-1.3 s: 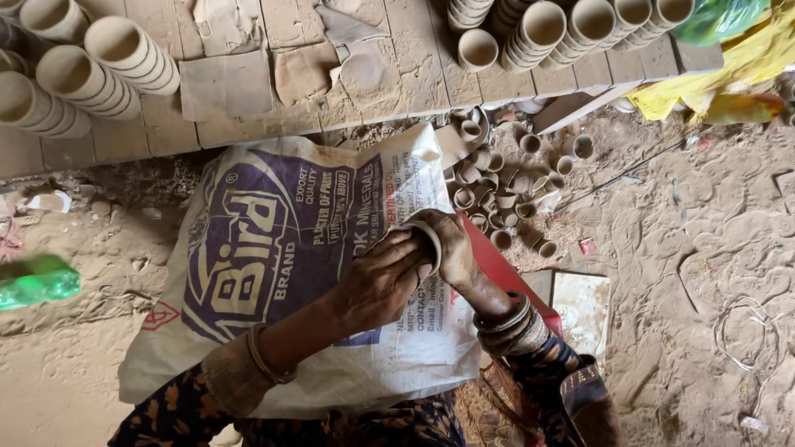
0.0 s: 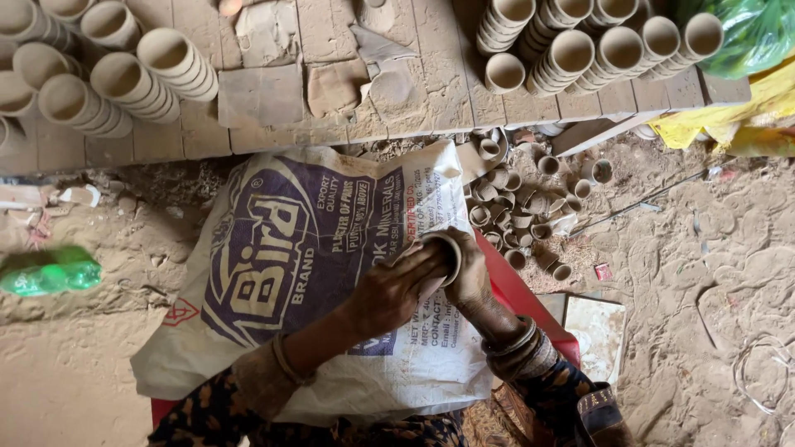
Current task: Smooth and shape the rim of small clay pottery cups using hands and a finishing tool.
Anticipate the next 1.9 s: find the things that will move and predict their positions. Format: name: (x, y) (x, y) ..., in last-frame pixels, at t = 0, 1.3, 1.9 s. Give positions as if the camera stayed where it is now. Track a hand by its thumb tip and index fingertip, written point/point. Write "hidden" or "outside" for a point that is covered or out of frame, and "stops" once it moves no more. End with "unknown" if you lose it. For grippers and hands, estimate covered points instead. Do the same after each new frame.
small clay cup: (443, 257) (465, 261) (453, 256)
small piece of sandpaper: (426, 263) (407, 244) (432, 271)
left hand: (434, 280)/(442, 268) (402, 286)/(423, 269) (444, 285)/(457, 277)
right hand: (432, 252)/(439, 230) (477, 232)/(434, 239) (444, 244)/(441, 227)

